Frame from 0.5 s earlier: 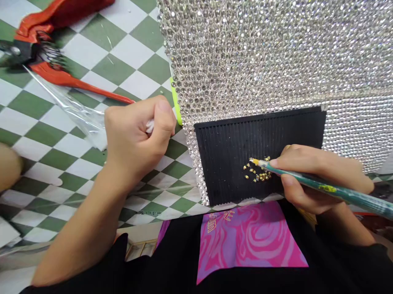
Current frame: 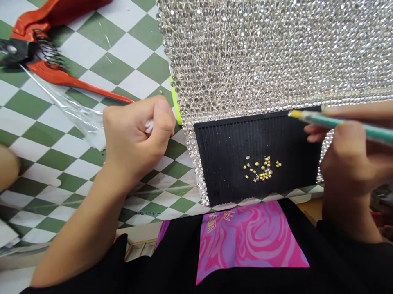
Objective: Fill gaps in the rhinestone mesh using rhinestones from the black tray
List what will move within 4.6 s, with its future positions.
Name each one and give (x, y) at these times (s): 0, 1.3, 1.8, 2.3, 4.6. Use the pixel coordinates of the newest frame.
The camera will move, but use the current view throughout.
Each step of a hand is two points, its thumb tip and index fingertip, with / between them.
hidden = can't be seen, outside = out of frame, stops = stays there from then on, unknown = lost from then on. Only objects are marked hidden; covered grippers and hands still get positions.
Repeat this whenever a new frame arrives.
green wax picker pencil with yellow tip: (347, 127) (329, 184) (350, 107) (337, 185) (343, 188)
right hand: (319, 127)/(309, 114) (284, 169)/(271, 167) (318, 104)/(314, 97) (308, 167)/(291, 162) (313, 169)/(301, 167)

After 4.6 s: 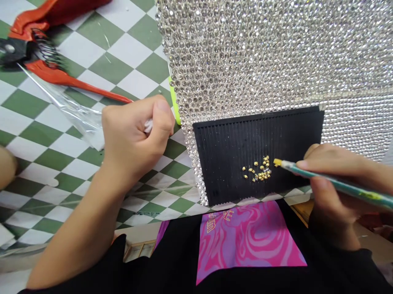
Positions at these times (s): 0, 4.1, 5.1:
green wax picker pencil with yellow tip: (341, 186) hidden (361, 108)

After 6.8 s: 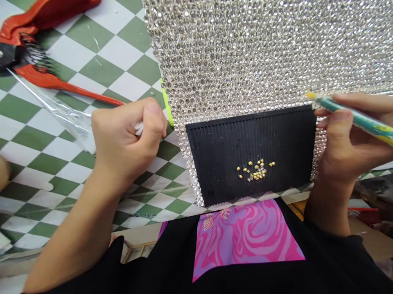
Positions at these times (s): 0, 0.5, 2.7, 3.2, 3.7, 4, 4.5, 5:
green wax picker pencil with yellow tip: (354, 117) hidden (337, 197) (333, 201) (357, 124) (357, 109) (354, 110) (342, 189)

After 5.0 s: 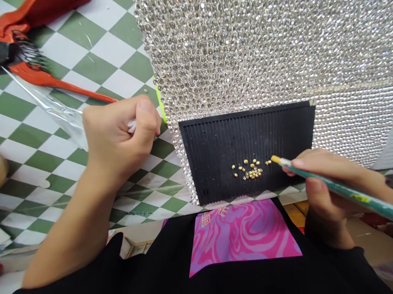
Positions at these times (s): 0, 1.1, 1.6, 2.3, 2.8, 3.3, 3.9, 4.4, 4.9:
green wax picker pencil with yellow tip: (339, 189) hidden hidden (335, 188) (339, 187) (343, 185) (344, 186) (347, 176) (374, 100)
small gold-backed rhinestone: hidden (269, 161) (269, 161) (269, 162) (274, 160) (280, 158) (284, 157) (290, 153) hidden

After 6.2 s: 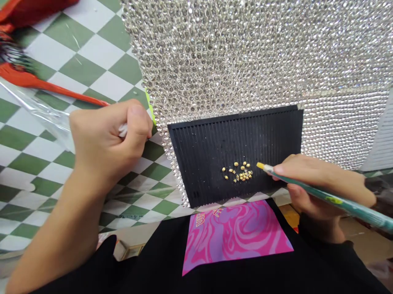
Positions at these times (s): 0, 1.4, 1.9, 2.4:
green wax picker pencil with yellow tip: (325, 197) hidden (354, 96) (337, 180)

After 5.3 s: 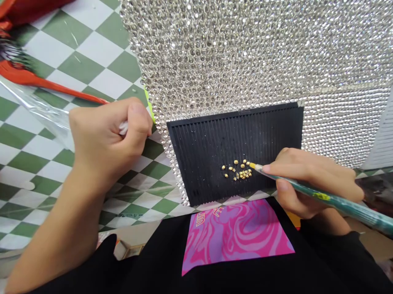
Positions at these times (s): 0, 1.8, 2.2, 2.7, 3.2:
green wax picker pencil with yellow tip: (322, 197) (333, 172) (310, 190) (315, 181) (331, 181)
small gold-backed rhinestone: (248, 163) (270, 137) stops
right hand: (275, 177)/(263, 175) (283, 158)/(286, 140) (276, 162)/(282, 148) (291, 159)/(306, 142) (283, 163)/(293, 144)

